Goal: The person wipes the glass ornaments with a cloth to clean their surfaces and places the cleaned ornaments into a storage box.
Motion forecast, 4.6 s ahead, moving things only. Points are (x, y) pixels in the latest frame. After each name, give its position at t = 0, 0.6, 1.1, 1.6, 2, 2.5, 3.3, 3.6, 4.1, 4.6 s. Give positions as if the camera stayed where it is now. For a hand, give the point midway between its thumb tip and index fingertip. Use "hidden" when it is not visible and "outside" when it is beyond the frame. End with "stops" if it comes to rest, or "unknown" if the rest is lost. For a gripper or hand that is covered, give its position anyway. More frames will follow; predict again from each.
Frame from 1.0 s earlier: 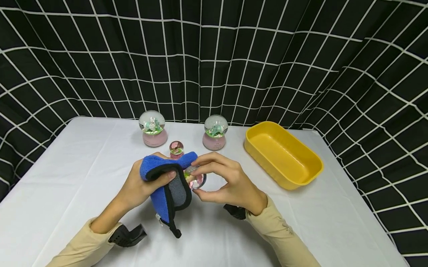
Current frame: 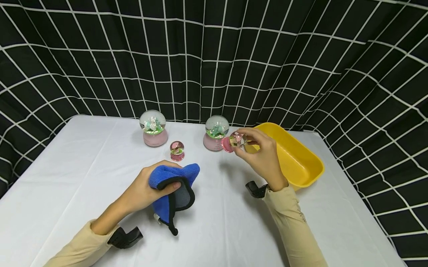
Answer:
blue cleaning cloth with black trim: (171, 189) (170, 197) stops
small snow globe with pink base: (234, 142) (254, 134) (262, 139) (260, 141) (258, 142) stops
left hand: (185, 178) (184, 189) (185, 190) (185, 191) (186, 191) (185, 192) stops
right hand: (240, 140) (259, 130) (265, 133) (261, 137) (261, 140) (262, 137) (244, 138) (230, 144) (206, 147) (193, 146)

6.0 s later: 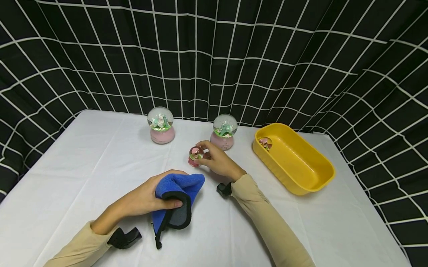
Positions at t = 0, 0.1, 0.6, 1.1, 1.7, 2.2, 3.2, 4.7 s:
blue cleaning cloth with black trim: (175, 198) (175, 198) (175, 198) (175, 200) (166, 181) (164, 179) (168, 188) (161, 192)
small snow globe with pink base: (195, 156) (198, 158) (205, 166) (207, 169) (217, 156) (201, 169) (188, 178) (190, 183)
left hand: (189, 190) (190, 190) (190, 190) (189, 192) (176, 170) (174, 167) (183, 174) (176, 176)
right hand: (200, 153) (202, 155) (210, 164) (210, 169) (217, 155) (205, 168) (193, 178) (195, 183)

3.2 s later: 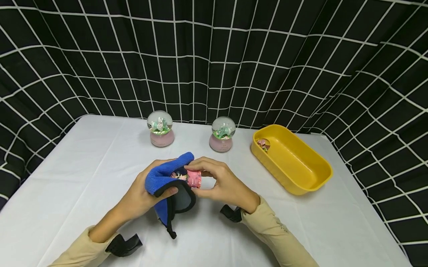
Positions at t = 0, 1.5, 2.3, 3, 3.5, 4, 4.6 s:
blue cleaning cloth with black trim: (168, 188) (161, 192) (158, 191) (161, 191) (162, 191) (160, 192) (166, 191)
left hand: (182, 175) (175, 177) (174, 176) (175, 176) (177, 177) (176, 179) (180, 179)

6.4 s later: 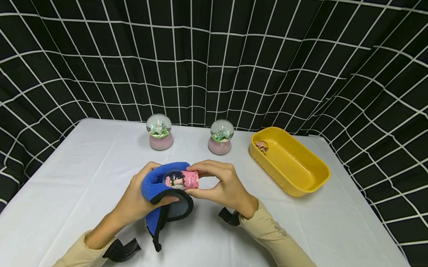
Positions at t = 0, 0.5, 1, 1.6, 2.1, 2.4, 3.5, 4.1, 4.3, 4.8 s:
left hand: (177, 186) (176, 186) (180, 181) (177, 180) (174, 179) (174, 177) (176, 182) (177, 183) (176, 184) (181, 191)
right hand: (192, 182) (191, 186) (189, 184) (189, 182) (188, 187) (189, 188) (194, 178) (194, 172) (195, 170) (198, 173)

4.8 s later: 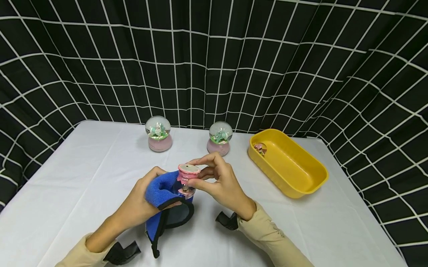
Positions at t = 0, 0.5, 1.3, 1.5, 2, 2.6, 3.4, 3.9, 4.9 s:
blue cleaning cloth with black trim: (166, 200) (165, 198) (156, 182) (158, 185) (162, 196) (160, 194) (159, 193) (159, 195) (166, 198)
small snow globe with pink base: (187, 181) (183, 174) (190, 172) (186, 175) (181, 187) stops
left hand: (179, 191) (177, 186) (163, 168) (167, 172) (176, 184) (174, 179) (173, 181) (171, 181) (180, 186)
right hand: (197, 174) (188, 175) (193, 171) (192, 179) (186, 189) (187, 187) stops

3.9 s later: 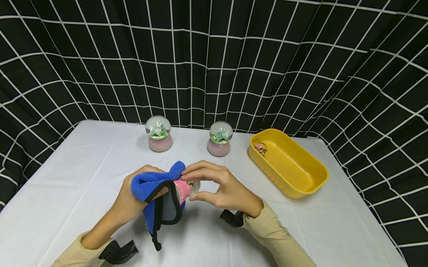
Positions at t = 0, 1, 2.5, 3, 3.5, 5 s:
left hand: (171, 181) (180, 186) (178, 184) (176, 183) (177, 180) (173, 182)
right hand: (189, 190) (190, 189) (190, 185) (189, 180) (187, 187) (188, 183)

